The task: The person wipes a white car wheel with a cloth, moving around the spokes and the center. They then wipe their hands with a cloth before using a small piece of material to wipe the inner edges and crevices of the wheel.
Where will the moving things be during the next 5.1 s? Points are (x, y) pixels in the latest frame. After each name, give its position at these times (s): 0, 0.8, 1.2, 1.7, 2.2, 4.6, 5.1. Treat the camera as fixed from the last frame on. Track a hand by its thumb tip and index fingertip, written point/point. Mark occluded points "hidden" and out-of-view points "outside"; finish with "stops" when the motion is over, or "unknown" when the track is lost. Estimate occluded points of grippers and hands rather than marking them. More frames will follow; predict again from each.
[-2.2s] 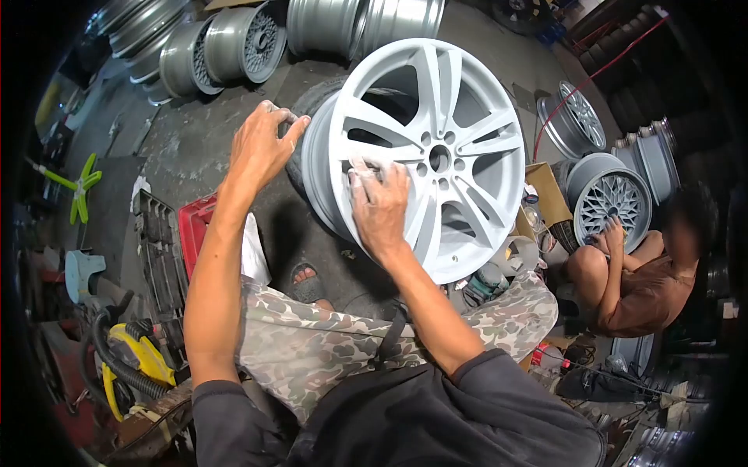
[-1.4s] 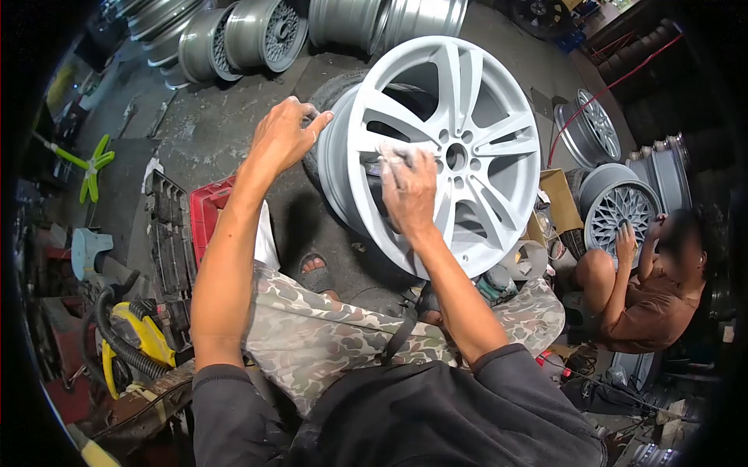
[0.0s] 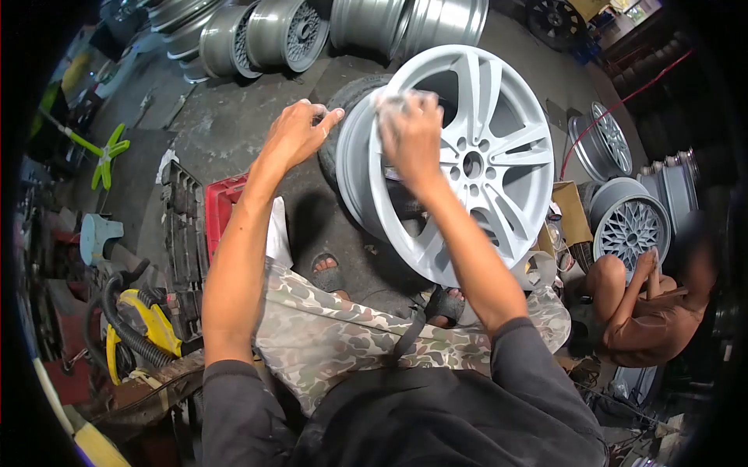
grey sandpaper piece: (395, 100) (395, 199) (399, 197) (395, 172) (396, 179) hidden (540, 81)
left hand: (340, 112)/(322, 114) (345, 115)/(326, 118) (364, 122)/(343, 122) (365, 116)/(343, 126) (354, 114)/(334, 128) unknown
right hand: (385, 121)/(384, 108) (382, 211)/(381, 185) (389, 201)/(384, 195) (390, 176)/(386, 175) (391, 175)/(385, 179) unknown

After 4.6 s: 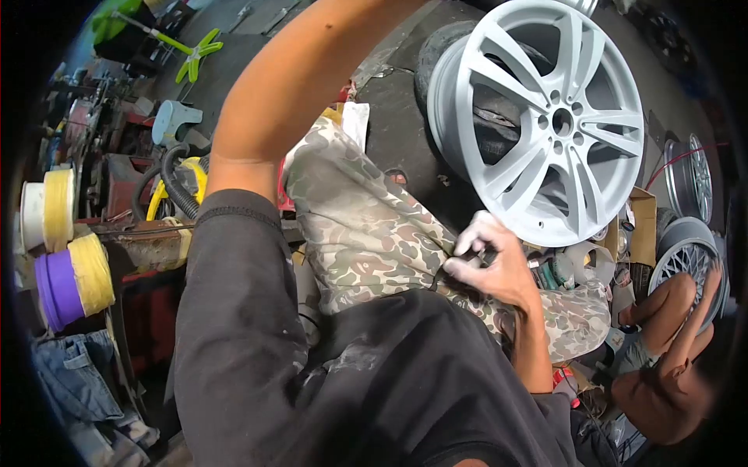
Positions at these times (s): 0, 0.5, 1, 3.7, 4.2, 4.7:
grey sandpaper piece: hidden (609, 1) outside hidden hidden hidden
white cloth: (355, 124) (355, 124) (355, 124) hidden hidden (401, 223)

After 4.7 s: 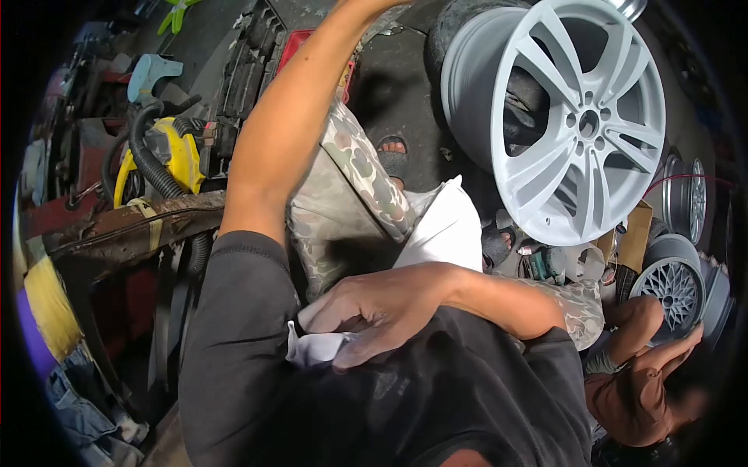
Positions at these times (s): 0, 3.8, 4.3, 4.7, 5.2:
white cloth: (438, 239) hidden hidden hidden (478, 94)

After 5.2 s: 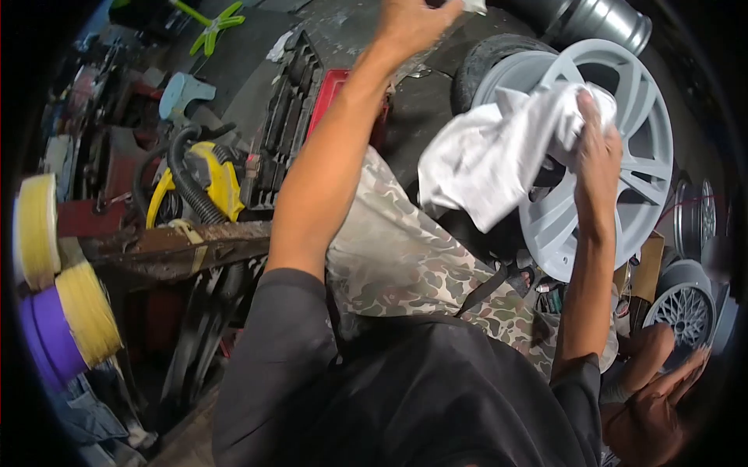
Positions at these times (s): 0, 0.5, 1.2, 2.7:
grey sandpaper piece: (473, 6) (547, 64) (622, 168) (618, 192)
white cloth: (505, 149) (380, 128) (382, 112) (382, 112)
left hand: (460, 1)/outside outside (627, 174)/(617, 164) (592, 148)/(579, 133)
right hand: (580, 97)/(558, 110) (394, 117)/(410, 99) (635, 184)/(623, 166) (615, 202)/(609, 193)

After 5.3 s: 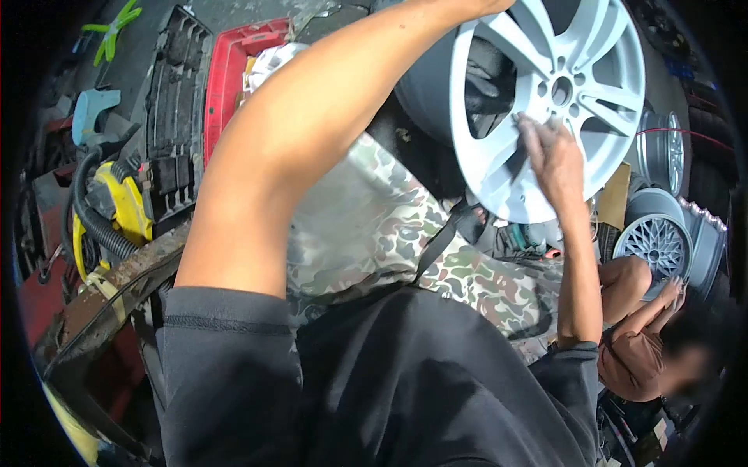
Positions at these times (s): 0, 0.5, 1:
grey sandpaper piece: (522, 124) (497, 134) (527, 72)
right hand: (526, 130)/(526, 123) (497, 144)/(501, 143) (533, 94)/(525, 79)

